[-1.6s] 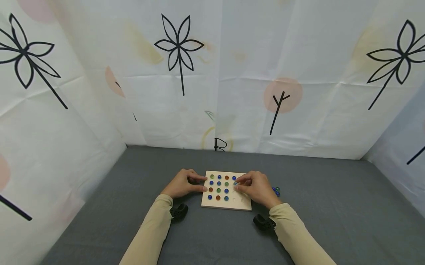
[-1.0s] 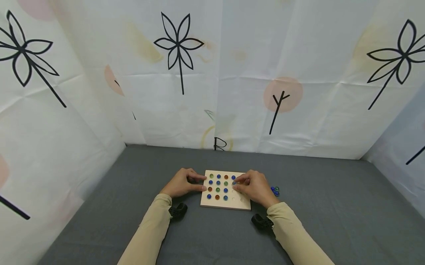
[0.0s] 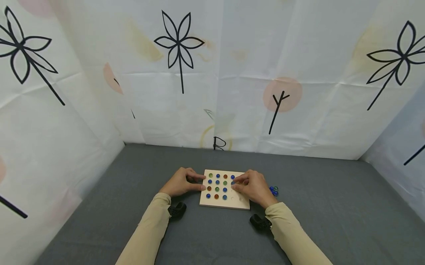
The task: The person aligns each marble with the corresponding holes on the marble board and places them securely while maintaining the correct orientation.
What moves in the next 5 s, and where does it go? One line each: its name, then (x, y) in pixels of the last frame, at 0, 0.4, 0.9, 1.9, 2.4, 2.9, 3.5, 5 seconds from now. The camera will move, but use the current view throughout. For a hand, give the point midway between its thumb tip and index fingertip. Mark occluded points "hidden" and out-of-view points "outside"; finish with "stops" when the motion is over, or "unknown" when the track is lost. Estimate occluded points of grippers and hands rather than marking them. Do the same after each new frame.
right hand: (233, 186) (235, 185) (245, 179) (259, 180) (271, 185) (277, 186) (278, 187) (278, 189)

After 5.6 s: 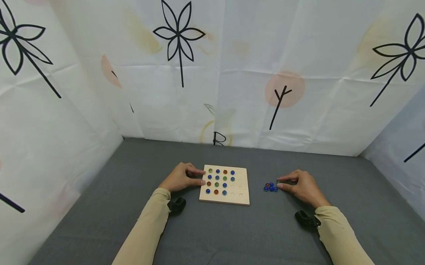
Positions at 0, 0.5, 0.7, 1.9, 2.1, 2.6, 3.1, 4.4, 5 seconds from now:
green glass marble: (278, 183) (274, 179) (271, 178) (235, 184) stops
right hand: (278, 185) (274, 181) (270, 180) (234, 187) (233, 188) (232, 188) (232, 187) (251, 176) (268, 179)

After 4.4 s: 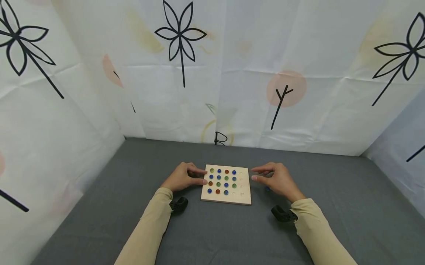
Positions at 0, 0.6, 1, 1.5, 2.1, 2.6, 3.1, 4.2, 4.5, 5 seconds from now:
blue glass marble: (268, 188) (268, 188) (268, 188) (268, 188) (268, 188) (268, 188) (268, 188) (243, 189) (239, 190) (235, 191)
right hand: (253, 176) (269, 179) (276, 183) (277, 190) (276, 191) (277, 189) (271, 186) (241, 191) (237, 192) (234, 193)

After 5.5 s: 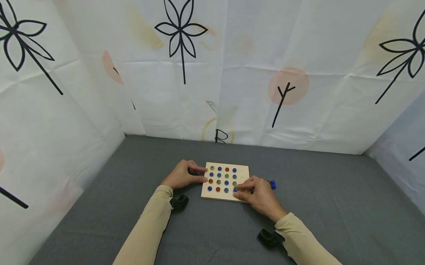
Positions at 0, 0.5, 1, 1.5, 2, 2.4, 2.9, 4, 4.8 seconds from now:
blue glass marble: (278, 187) (278, 187) (278, 187) (278, 187) (278, 187) (278, 187) (280, 187) (278, 183) (248, 170)
right hand: (234, 193) (234, 192) (246, 183) (268, 173) (283, 173) (282, 178) (280, 186) (277, 185) (248, 172)

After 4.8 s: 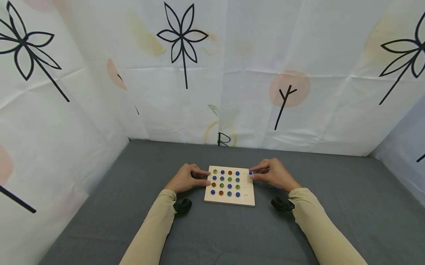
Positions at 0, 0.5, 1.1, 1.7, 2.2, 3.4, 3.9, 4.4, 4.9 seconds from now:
blue glass marble: hidden hidden hidden hidden hidden (277, 184) (277, 182) (271, 179) (255, 177)
right hand: (251, 175) (244, 176) (244, 176) (258, 175) (271, 181) (277, 186) (277, 184) (271, 181) (255, 180)

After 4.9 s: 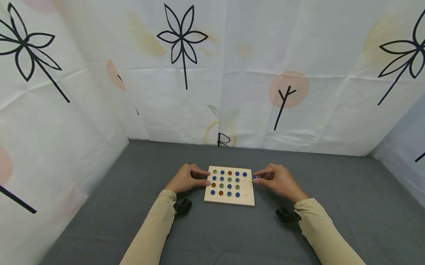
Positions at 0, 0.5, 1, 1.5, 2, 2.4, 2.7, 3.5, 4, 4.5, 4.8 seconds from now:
blue glass marble: (254, 177) (246, 180) stops
right hand: (254, 180) (246, 183) (245, 183) (246, 183) (255, 181) (268, 181) (273, 184) (275, 193) (275, 195) (275, 193) (273, 191)

